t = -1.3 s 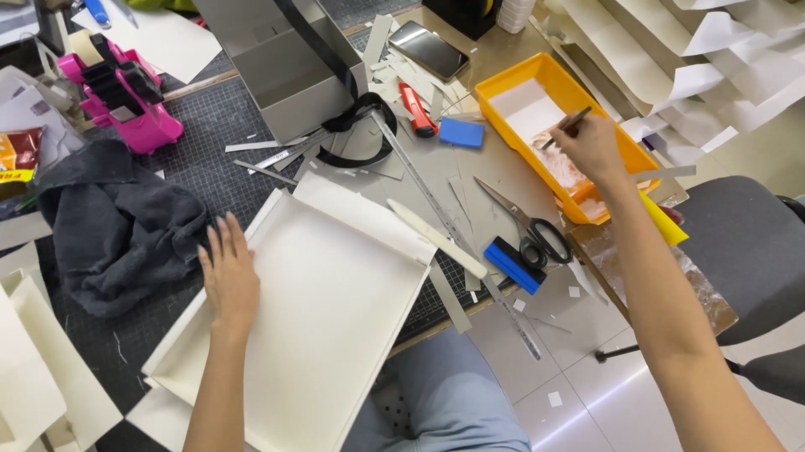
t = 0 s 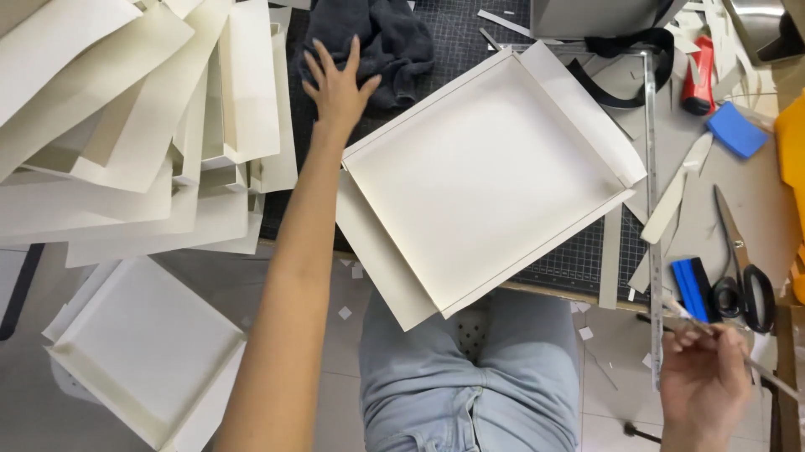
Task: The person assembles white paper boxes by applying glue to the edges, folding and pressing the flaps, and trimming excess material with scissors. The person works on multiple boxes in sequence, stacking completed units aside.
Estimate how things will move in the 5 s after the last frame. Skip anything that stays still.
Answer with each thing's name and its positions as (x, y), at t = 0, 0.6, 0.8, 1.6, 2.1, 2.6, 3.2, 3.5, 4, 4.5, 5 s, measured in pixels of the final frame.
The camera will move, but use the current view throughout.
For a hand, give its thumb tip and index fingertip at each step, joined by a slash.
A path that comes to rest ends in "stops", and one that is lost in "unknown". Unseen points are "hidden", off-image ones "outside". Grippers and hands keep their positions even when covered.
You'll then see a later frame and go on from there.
wooden-handled glue brush: (732, 353) (588, 317) (571, 319) (611, 275) (532, 321) (509, 340) (534, 324) (580, 273) (679, 217) (705, 224) (716, 206)
left hand: (377, 74)/(360, 47) (383, 101)/(383, 81) (406, 193)/(404, 149) (456, 308)/(442, 269) (456, 304)/(437, 264) (452, 302)/(435, 263) (455, 299)/(437, 262) stops
right hand: (726, 331)/(713, 329) (567, 305)/(552, 297) (533, 308)/(527, 304) (583, 248)/(582, 251) (492, 297)/(493, 302) (465, 315)/(465, 322) (502, 293)/(501, 297) (543, 260)/(537, 272) (639, 197)/(632, 209) (655, 204)/(646, 213) (681, 190)/(670, 196)

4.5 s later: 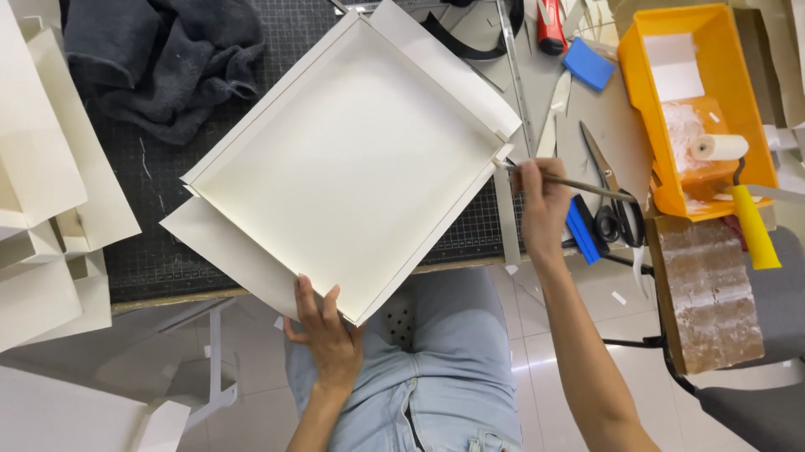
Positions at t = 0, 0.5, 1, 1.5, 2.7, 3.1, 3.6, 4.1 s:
wooden-handled glue brush: (566, 182) (572, 158) (564, 173) (595, 164) (552, 157) (438, 285) (386, 290) (378, 283)
left hand: (367, 318)/(337, 288) (365, 318)/(337, 287) (365, 318)/(338, 288) (366, 317)/(339, 288) (366, 315)/(336, 287) (363, 320)/(339, 280) (353, 317)/(336, 281) (352, 313)/(332, 280)
right hand: (520, 172)/(514, 182) (539, 150)/(532, 157) (536, 157)/(532, 157) (556, 149)/(550, 158) (517, 153)/(510, 166) (398, 285)/(402, 296) (344, 310)/(361, 315) (339, 303)/(355, 312)

